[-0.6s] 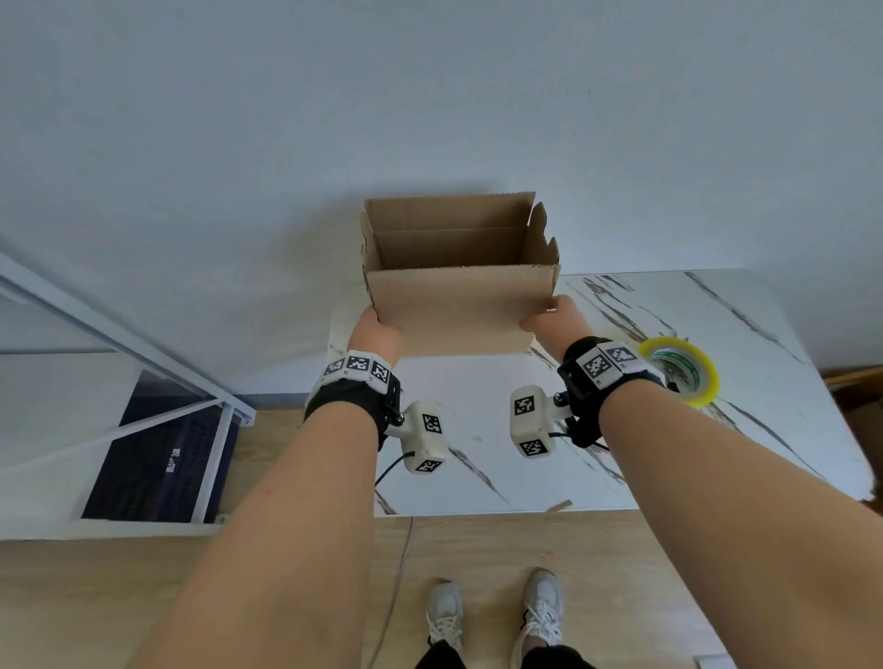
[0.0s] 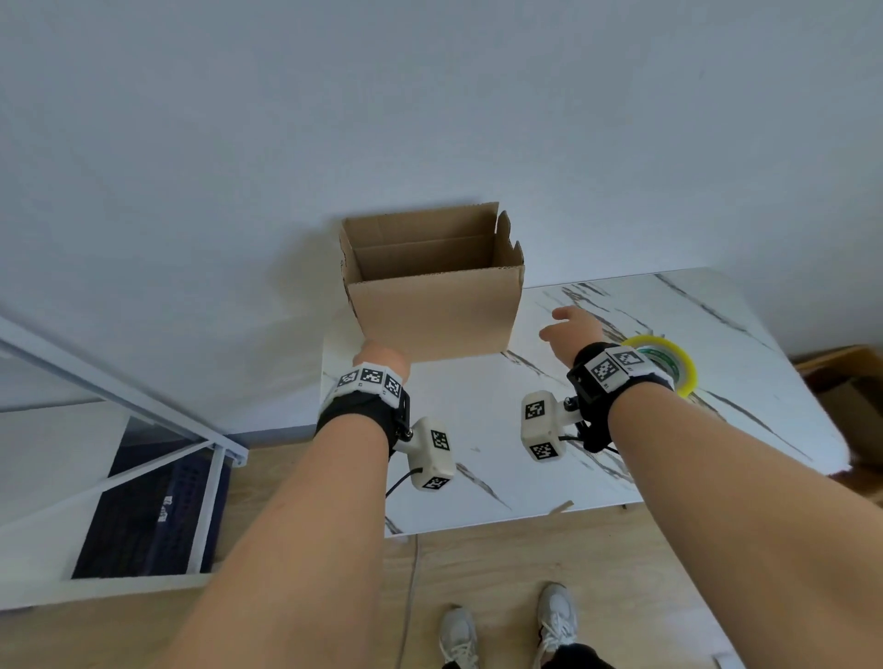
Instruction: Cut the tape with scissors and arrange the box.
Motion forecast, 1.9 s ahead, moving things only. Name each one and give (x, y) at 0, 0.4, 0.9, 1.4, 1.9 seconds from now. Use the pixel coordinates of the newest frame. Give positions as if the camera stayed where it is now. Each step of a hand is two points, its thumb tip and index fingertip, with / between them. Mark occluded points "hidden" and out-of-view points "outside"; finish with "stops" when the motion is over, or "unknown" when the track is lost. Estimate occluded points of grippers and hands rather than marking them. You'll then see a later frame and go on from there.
yellow tape roll: (661, 366) (661, 366) (656, 370) (691, 326) (686, 310)
black-handled scissors: hidden hidden (645, 400) (660, 376) (618, 340)
left hand: (383, 357)/(381, 356) (517, 363)/(511, 363) (596, 362)/(592, 364) (647, 389)/(644, 380) (641, 369)/(631, 349)
right hand: (546, 333)/(554, 312) (673, 385)/(657, 369) (683, 395)/(652, 386) (712, 357)/(690, 347) (708, 338)/(687, 329)

